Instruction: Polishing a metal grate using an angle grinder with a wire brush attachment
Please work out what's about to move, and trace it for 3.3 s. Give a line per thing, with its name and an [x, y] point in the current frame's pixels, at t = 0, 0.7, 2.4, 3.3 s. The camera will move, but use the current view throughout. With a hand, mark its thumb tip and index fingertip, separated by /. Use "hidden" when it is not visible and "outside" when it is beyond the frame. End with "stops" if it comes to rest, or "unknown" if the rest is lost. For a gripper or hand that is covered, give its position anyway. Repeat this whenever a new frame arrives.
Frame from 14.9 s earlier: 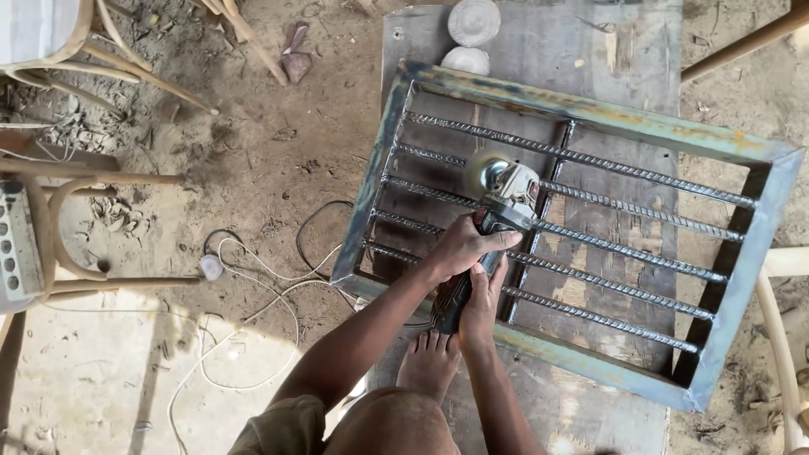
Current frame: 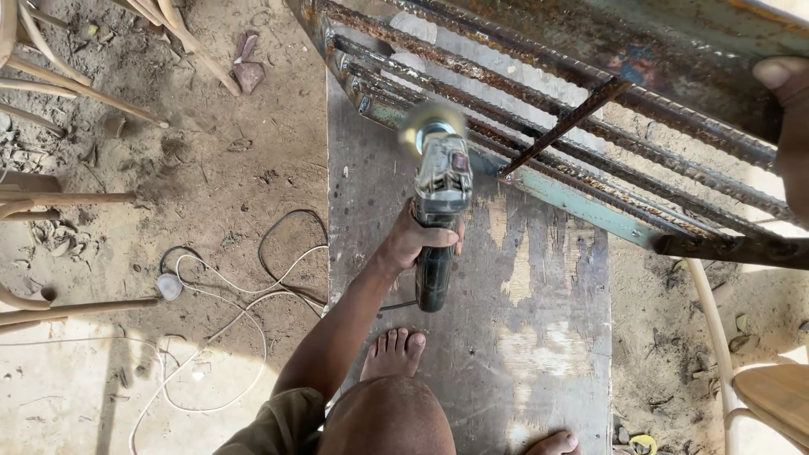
angle grinder with wire brush: [440, 202] [440, 202] [476, 213] [464, 212]
metal grate with rebar bars: [562, 124] [537, 113] [571, 107] [544, 109]
left hand: [454, 241]/[460, 205] [454, 241]/[463, 207] [478, 260]/[485, 230] [469, 261]/[489, 209]
right hand: [767, 64]/[751, 38] [737, 47]/[712, 51] outside/[796, 20] [730, 24]/[780, 34]

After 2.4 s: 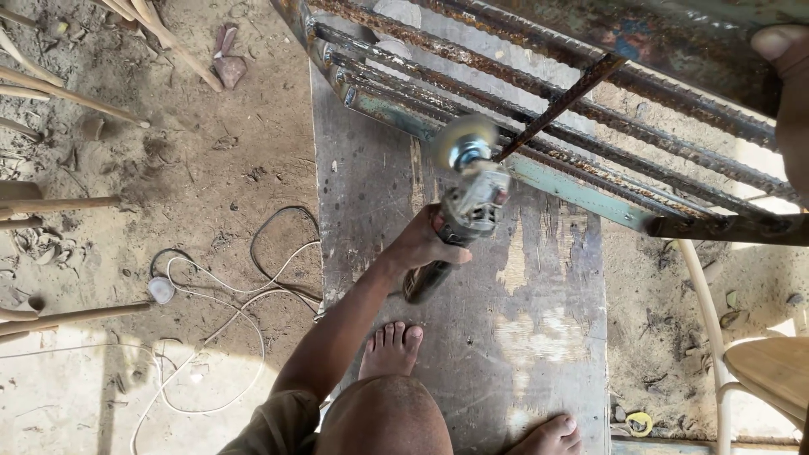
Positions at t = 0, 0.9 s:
metal grate with rebar bars: [552, 111] [526, 112]
left hand: [467, 260]/[473, 231] [458, 260]/[476, 210]
right hand: [769, 38]/[753, 29] [693, 32]/[738, 41]

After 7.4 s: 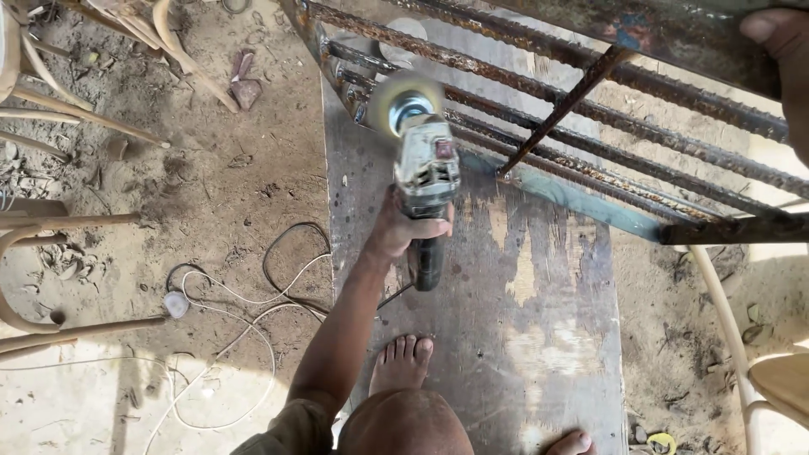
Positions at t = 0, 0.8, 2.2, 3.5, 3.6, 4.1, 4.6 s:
angle grinder with wire brush: [426, 187] [453, 195] [440, 189] [65, 223] [46, 219] [69, 212] [88, 277]
metal grate with rebar bars: [556, 116] [541, 108] [519, 99] [401, 121] [385, 122] [377, 109] [410, 134]
left hand: [446, 228]/[448, 182] [473, 239]/[475, 195] [463, 234]/[469, 178] [121, 243]/[123, 182] [79, 234]/[97, 181] [84, 231]/[111, 186] [113, 298]/[121, 246]
right hand: [754, 20]/[736, 17] outside/[708, 6] outside/[752, 40] [482, 180]/[519, 152] [467, 179]/[511, 174] [453, 197]/[464, 168] [472, 250]/[479, 247]

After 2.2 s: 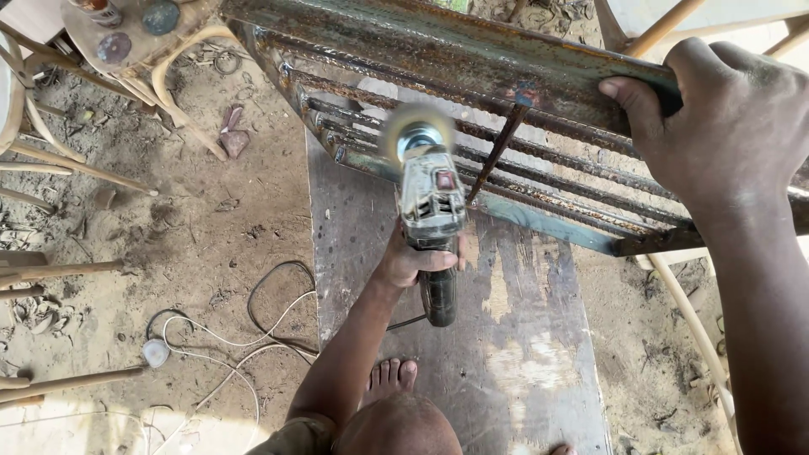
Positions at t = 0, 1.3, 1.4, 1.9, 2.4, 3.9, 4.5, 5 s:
angle grinder with wire brush: [431, 221] [110, 244] [93, 241] [106, 236] [113, 296] [170, 247] [188, 241] [191, 244]
metal grate with rebar bars: [499, 145] [397, 163] [383, 163] [376, 152] [406, 174] [398, 133] stops
left hand: [452, 262]/[456, 211] [155, 261]/[160, 211] [119, 253]/[137, 209] [117, 253]/[143, 215] [133, 316]/[144, 269] [186, 255]/[197, 220] [206, 255]/[215, 220] [219, 271]/[226, 235]
right hand: [617, 62]/[683, 101] [465, 212]/[497, 189] [452, 211]/[490, 207] [443, 228]/[451, 203] [463, 279]/[469, 276] [470, 203]/[489, 183] [447, 230]/[499, 209] [449, 231]/[502, 208]

